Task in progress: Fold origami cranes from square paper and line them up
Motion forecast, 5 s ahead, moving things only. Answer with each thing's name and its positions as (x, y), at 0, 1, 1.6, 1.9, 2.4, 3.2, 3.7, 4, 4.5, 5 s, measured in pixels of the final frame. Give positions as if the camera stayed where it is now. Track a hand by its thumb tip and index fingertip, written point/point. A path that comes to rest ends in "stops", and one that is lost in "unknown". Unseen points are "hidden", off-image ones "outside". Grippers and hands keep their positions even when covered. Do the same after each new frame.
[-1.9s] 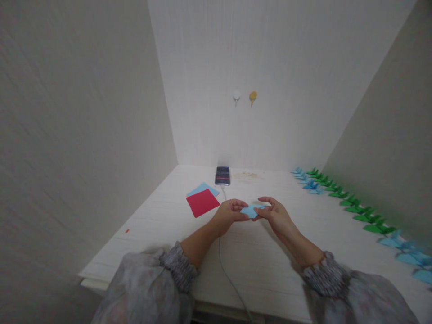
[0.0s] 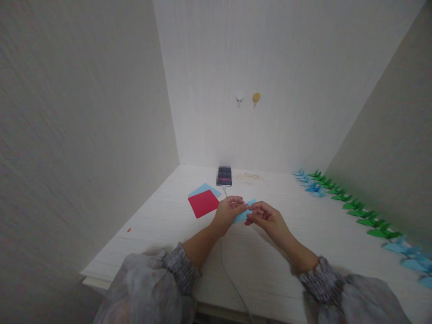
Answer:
light blue origami crane: (246, 212) (250, 213) (251, 214) (251, 214) (252, 215) stops
left hand: (248, 206)/(243, 201) (251, 212)/(248, 208) (251, 215)/(248, 209) (251, 217)/(251, 209) (252, 215)/(250, 212) (252, 217)/(251, 210) (253, 220)/(252, 210) (254, 219)/(251, 212) (253, 220)/(248, 210) (254, 219)/(254, 212)
right hand: (250, 215)/(251, 211) (254, 216)/(252, 215) (253, 216)/(252, 219) (253, 215)/(253, 218) (253, 214)/(254, 218) (257, 213)/(258, 210) (256, 214)/(261, 213) (256, 213)/(260, 213) (255, 215)/(256, 205) (259, 213)/(260, 204)

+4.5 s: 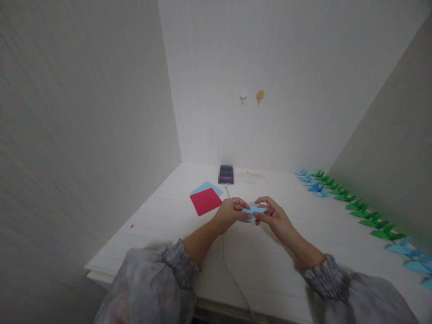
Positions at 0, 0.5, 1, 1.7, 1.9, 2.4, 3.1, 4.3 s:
left hand: (253, 218)/(248, 208) (254, 217)/(254, 210) (256, 220)/(256, 210) (253, 215)/(244, 204) (252, 212)/(247, 204) (250, 211)/(246, 200) (251, 215)/(246, 200) (252, 217)/(246, 203)
right hand: (255, 213)/(257, 204) (259, 211)/(260, 202) (261, 211)/(262, 202) (253, 212)/(254, 214) (257, 211)/(255, 213) (256, 217)/(252, 215) (254, 213)/(254, 215) (254, 212)/(259, 211)

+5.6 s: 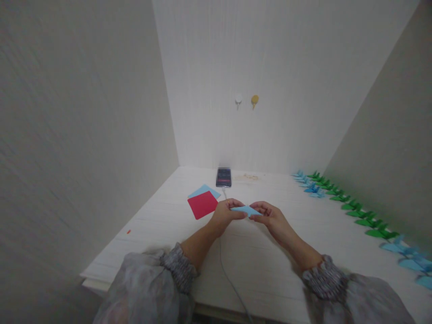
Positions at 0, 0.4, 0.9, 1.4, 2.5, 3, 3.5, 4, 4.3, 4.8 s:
light blue origami crane: (248, 211) (248, 219) (245, 210) (249, 215) (248, 215) (248, 216) (250, 211) stops
right hand: (251, 217)/(252, 208) (249, 216)/(250, 222) (247, 214)/(246, 217) (254, 217)/(252, 216) (253, 213)/(252, 217) (254, 216)/(252, 220) (253, 212)/(252, 216) (251, 212)/(253, 215) (251, 214)/(256, 208) (256, 208)/(259, 199)

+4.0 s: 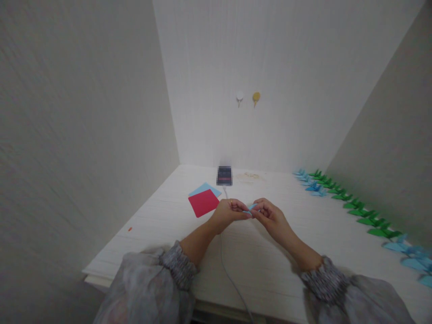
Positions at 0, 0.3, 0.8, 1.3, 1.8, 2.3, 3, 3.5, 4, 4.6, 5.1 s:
right hand: (252, 211)/(254, 213) (252, 212)/(257, 206) (256, 207)/(260, 198) (254, 213)/(256, 199) (253, 214)/(253, 213) (254, 214)/(255, 217) (252, 213)/(255, 214) (251, 214)/(256, 217) (250, 215)/(255, 217) (254, 212)/(253, 212) (255, 213)/(258, 204)

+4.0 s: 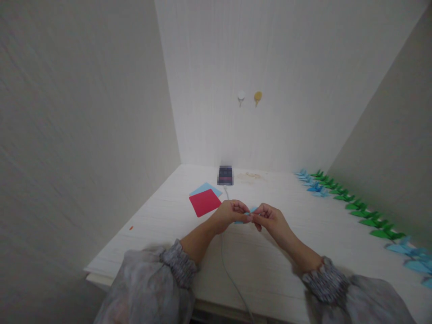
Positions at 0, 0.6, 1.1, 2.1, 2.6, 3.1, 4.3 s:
right hand: (251, 214)/(256, 217) (255, 212)/(254, 211) (256, 213)/(259, 204) (257, 211)/(260, 203) (258, 212)/(261, 202) (259, 211)/(262, 202) (253, 214)/(257, 201)

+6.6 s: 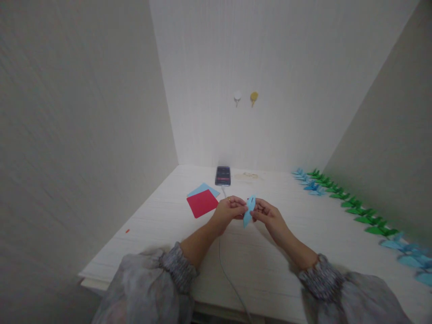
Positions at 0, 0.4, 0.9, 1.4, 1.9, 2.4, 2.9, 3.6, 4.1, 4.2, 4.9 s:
right hand: (250, 212)/(248, 205) (255, 210)/(250, 206) (258, 216)/(252, 203) (254, 213)/(253, 204) (253, 209)/(255, 207) (248, 211)/(251, 213) (252, 210)/(251, 212) (247, 214)/(248, 214) (248, 214)/(251, 212) (249, 213)/(251, 212) (249, 211)/(249, 209)

